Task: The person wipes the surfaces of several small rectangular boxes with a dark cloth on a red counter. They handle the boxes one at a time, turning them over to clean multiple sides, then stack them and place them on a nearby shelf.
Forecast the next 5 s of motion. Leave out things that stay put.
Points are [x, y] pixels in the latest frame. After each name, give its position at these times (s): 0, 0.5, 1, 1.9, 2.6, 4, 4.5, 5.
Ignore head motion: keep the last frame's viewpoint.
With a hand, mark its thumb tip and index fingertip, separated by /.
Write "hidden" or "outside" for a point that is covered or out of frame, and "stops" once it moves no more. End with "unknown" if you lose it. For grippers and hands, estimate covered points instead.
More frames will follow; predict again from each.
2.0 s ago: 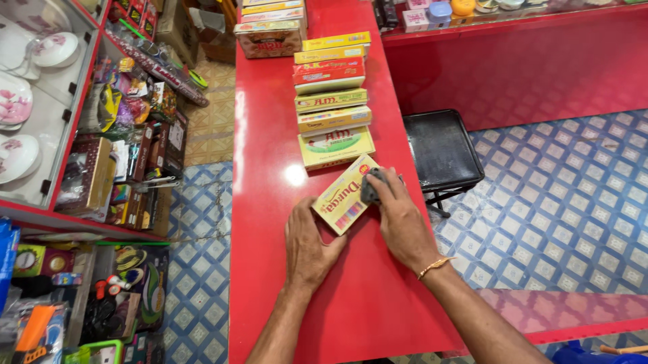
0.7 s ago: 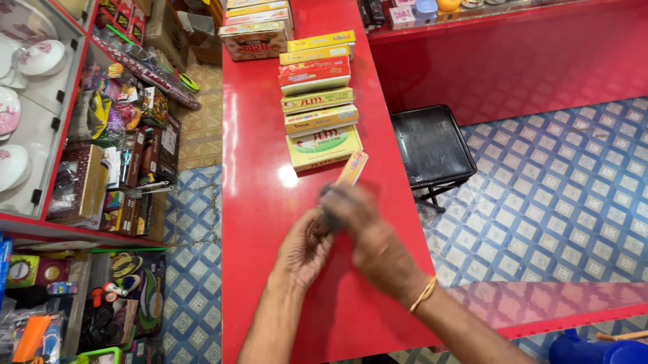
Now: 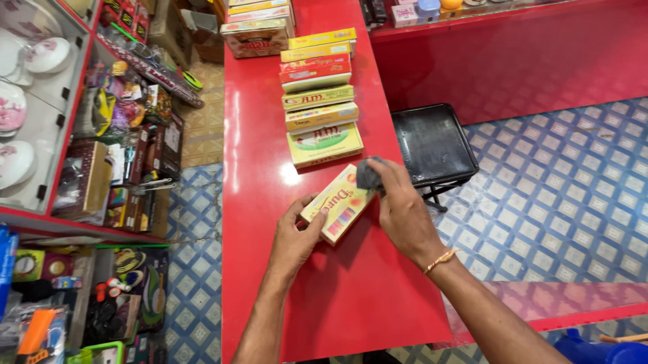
cream Durga box: [339, 203] [322, 193] [347, 185] [316, 206] [263, 203] stops
yellow and green A.M. box: [325, 145] [325, 145] [325, 145] [325, 145] [329, 143] [328, 183] [346, 203] [332, 220]
dark grey cloth: [369, 175] [365, 171] [367, 152] [335, 194] [379, 190] [389, 198] [328, 211] [343, 186]
left hand: [326, 213]/[319, 195] [316, 194]/[303, 176] [350, 189]/[341, 176] [338, 230]/[306, 200] [317, 170]/[298, 139] [364, 202]/[324, 176] [353, 247]/[295, 210] [347, 252]/[298, 213]
right hand: [390, 197]/[373, 161] [380, 186]/[367, 157] [386, 172]/[358, 138] [345, 201]/[338, 180] [388, 196]/[382, 173] [396, 193]/[384, 180] [336, 227]/[320, 207] [344, 205]/[339, 190]

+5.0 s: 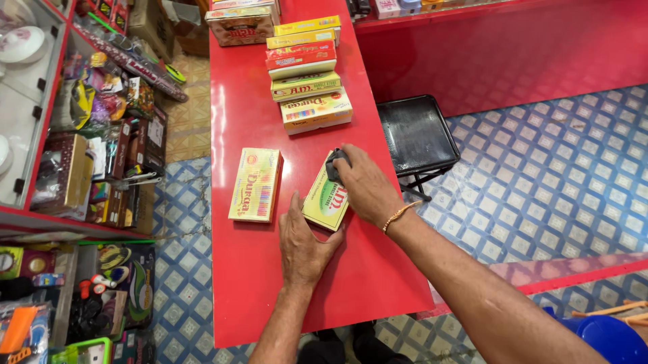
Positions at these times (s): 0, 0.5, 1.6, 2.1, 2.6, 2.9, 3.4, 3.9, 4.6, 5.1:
yellow and green A.M. box: [328, 194] [326, 201] [361, 174] [331, 182] [329, 179] [340, 154] [344, 148] [341, 151] [350, 189] [317, 176]
dark grey cloth: [337, 165] [319, 182] [342, 174] [345, 149] [343, 163] [341, 196] [362, 217] [367, 181] [349, 147] [351, 169]
left hand: [342, 230]/[294, 192] [341, 239]/[290, 199] [354, 212]/[343, 197] [327, 200]/[294, 177] [282, 198]/[308, 183] [315, 194]/[312, 185] [367, 170]/[329, 154] [350, 159]/[327, 150] [365, 201]/[350, 150] [299, 160]/[319, 165]
right hand: [339, 183]/[334, 169] [332, 211]/[315, 184] [354, 192]/[337, 175] [356, 163]/[352, 143] [355, 175]/[342, 157] [356, 211]/[342, 198] [365, 231]/[347, 217] [374, 200]/[369, 174] [379, 150]/[357, 137] [343, 164]/[339, 161]

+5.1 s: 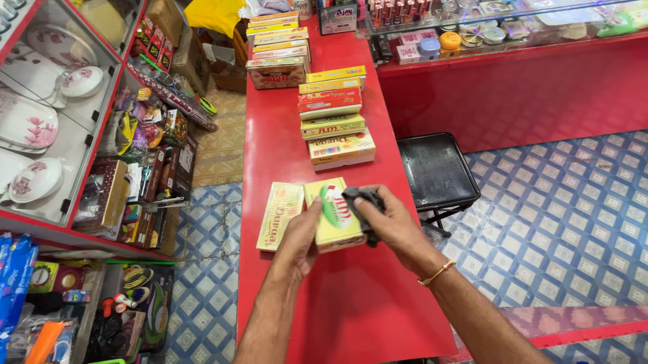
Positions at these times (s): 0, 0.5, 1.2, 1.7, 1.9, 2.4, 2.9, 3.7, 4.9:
yellow and green A.M. box: [334, 213] [281, 215] [264, 202] stops
cream Durga box: [341, 150] [341, 150] [342, 151] [338, 161] [349, 177] [346, 208] [346, 212] [344, 218] [341, 219]
dark grey cloth: [366, 208] [311, 222] [358, 183] [378, 167] [381, 171] [358, 183] [341, 202] [364, 190] [341, 203]
left hand: [318, 197]/[336, 201] [281, 214]/[257, 198] [327, 166]/[315, 143] [332, 182]/[330, 164] [344, 211]/[340, 185] [352, 240]/[317, 211] [347, 249]/[302, 214] [345, 253]/[307, 220] [333, 245]/[324, 231]
right hand: [359, 203]/[355, 200] [309, 227]/[309, 211] [359, 188]/[361, 170] [376, 159]/[384, 156] [382, 175]/[385, 163] [363, 202]/[360, 171] [348, 223]/[337, 199] [377, 196]/[362, 180] [357, 221]/[338, 203]

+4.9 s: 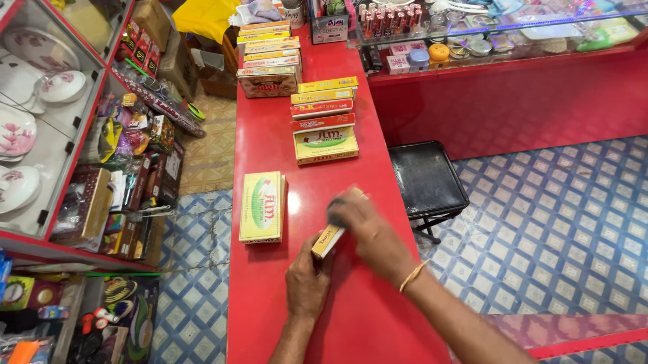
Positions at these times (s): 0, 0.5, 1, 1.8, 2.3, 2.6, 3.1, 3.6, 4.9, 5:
cream Durga box: [337, 227] [339, 233] [319, 237] [328, 223] [315, 169] [315, 158] [330, 157] [322, 175] [300, 241] [300, 247]
dark grey cloth: [338, 212] [351, 210] [319, 218] [337, 209] [311, 213] [331, 167] [339, 145] [323, 169] [371, 267] [360, 284]
left hand: [329, 254]/[320, 240] [334, 251]/[323, 236] [332, 239]/[324, 227] [321, 226]/[341, 212] [286, 171]/[326, 161] [302, 159]/[329, 152] [328, 171]/[340, 168] [301, 172]/[333, 160] [281, 223]/[307, 205] [293, 234]/[306, 227]
right hand: [355, 231]/[335, 212] [361, 222]/[350, 197] [352, 245]/[320, 217] [345, 225]/[336, 200] [326, 223]/[317, 195] [334, 179]/[331, 159] [340, 148]/[333, 124] [330, 190]/[318, 157] [352, 232]/[348, 241] [327, 262]/[333, 260]

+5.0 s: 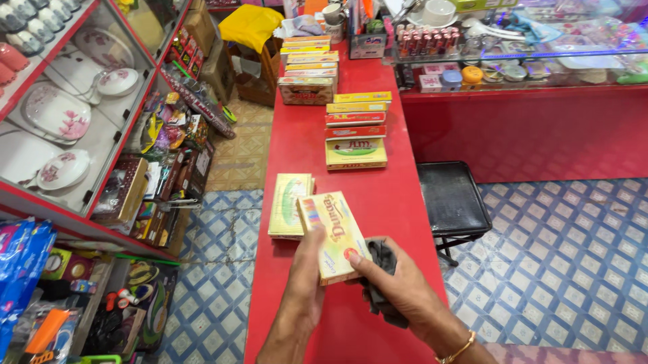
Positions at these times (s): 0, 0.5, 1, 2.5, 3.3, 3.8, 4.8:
cream Durga box: [333, 236] [285, 194] [292, 197] stops
yellow and green A.M. box: [355, 153] [355, 153] [355, 153] [376, 225] [378, 237] [378, 241] [362, 231]
dark grey cloth: [384, 281] [328, 242] [394, 247] [389, 213] [349, 255] [344, 267] [370, 232]
left hand: [322, 228]/[333, 224] [291, 202]/[271, 193] [361, 189]/[337, 154] [382, 267]/[349, 230] [361, 267]/[358, 252] [363, 264]/[356, 251] [390, 242]/[385, 233]
right hand: [354, 256]/[358, 257] [311, 223]/[316, 221] [380, 225]/[385, 218] [389, 220]/[383, 198] [367, 266]/[354, 246] [365, 276]/[351, 255] [408, 239]/[381, 217]

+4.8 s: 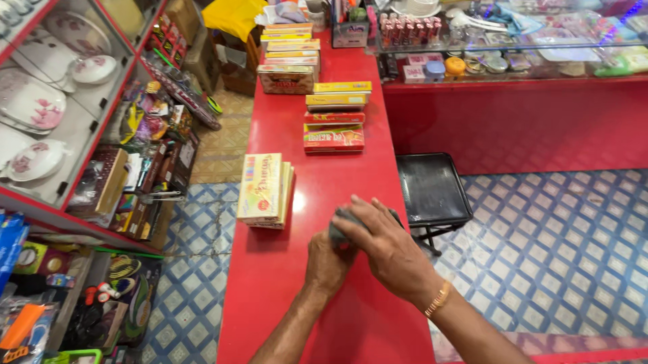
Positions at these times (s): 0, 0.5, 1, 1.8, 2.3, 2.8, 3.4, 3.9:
yellow and green A.M. box: [331, 222] [321, 216] [333, 227] [330, 210] [327, 199] [244, 215] [129, 132] [144, 87]
dark grey cloth: [344, 226] [327, 217] [321, 198] [395, 244] [382, 230] [374, 223] [364, 216] [364, 216]
left hand: [363, 236]/[358, 227] [302, 183]/[323, 179] [315, 200]/[345, 196] [304, 193]/[338, 184] [313, 185]/[330, 173] [253, 203]/[267, 182] [106, 134]/[129, 113] [140, 66]/[155, 56]
right hand: [376, 232]/[350, 209] [350, 242]/[323, 215] [341, 214]/[318, 180] [395, 231]/[390, 212] [379, 221]/[377, 202] [274, 222]/[221, 165] [127, 153]/[137, 125] [139, 76]/[154, 59]

